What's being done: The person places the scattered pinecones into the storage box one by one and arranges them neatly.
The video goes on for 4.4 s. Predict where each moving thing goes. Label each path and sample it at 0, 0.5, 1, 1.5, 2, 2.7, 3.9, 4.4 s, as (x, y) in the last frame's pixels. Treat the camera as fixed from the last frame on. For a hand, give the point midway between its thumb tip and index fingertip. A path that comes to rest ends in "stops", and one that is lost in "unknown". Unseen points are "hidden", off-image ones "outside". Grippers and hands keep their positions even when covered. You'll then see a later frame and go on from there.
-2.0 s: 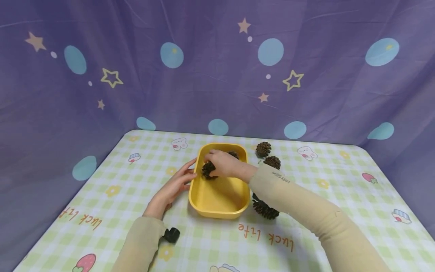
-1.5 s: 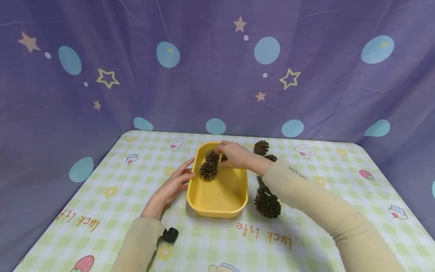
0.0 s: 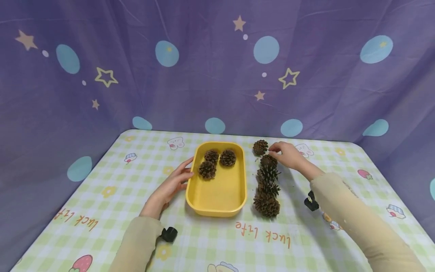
brown pinecone: (268, 162) (269, 162) (269, 162) (272, 159) (276, 154) (267, 152) (242, 153) (231, 159)
right hand: (264, 151) (266, 153) (265, 154) (265, 156) (266, 153) (257, 151) (230, 153) (220, 161)

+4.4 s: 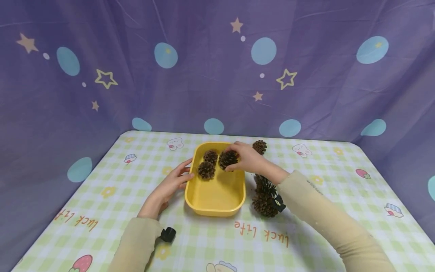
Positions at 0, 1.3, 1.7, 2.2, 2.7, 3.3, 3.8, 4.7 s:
brown pinecone: (229, 159) (226, 168) (226, 169) (227, 170) (230, 173) stops
right hand: (219, 161) (217, 170) (218, 172) (218, 171) (222, 166) (242, 152) (253, 146) (255, 146)

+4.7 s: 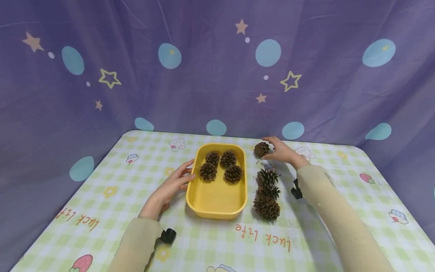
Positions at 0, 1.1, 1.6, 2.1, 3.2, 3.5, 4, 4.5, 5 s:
brown pinecone: (262, 150) (265, 153) (268, 152) (269, 153) (264, 154) (259, 156) (251, 159) (239, 164) (226, 173)
right hand: (257, 148) (258, 153) (261, 153) (261, 153) (255, 155) (249, 156) (241, 160) (230, 166) (216, 175)

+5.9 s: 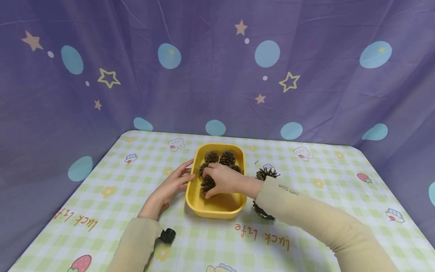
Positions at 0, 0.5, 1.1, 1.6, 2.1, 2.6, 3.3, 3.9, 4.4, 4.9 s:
brown pinecone: (267, 175) (267, 175) (267, 175) (267, 175) (267, 175) (267, 175) (270, 177) (270, 173) (267, 167) (262, 166)
right hand: (199, 188) (196, 189) (197, 182) (216, 172) (242, 164) (257, 168) (260, 173) (260, 169) (259, 163) (253, 163)

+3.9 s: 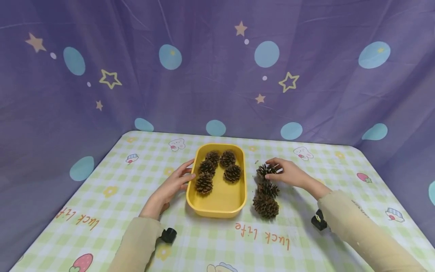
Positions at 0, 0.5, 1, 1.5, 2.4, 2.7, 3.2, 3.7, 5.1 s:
brown pinecone: (268, 172) (266, 165) (261, 164) (253, 165) (234, 178) (233, 182) (232, 184) stops
right hand: (260, 169) (259, 163) (253, 162) (243, 163) (223, 178) (222, 183) (221, 185) (221, 186) (257, 181)

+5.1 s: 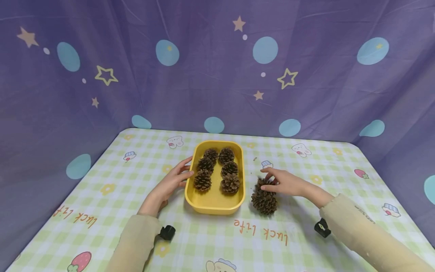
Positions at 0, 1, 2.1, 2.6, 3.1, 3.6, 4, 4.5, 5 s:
brown pinecone: (266, 186) (265, 177) (246, 167) (233, 184) (232, 192) (230, 196) stops
right hand: (255, 179) (254, 175) (232, 169) (220, 186) (219, 195) (218, 197) (220, 197) (237, 187) (246, 197)

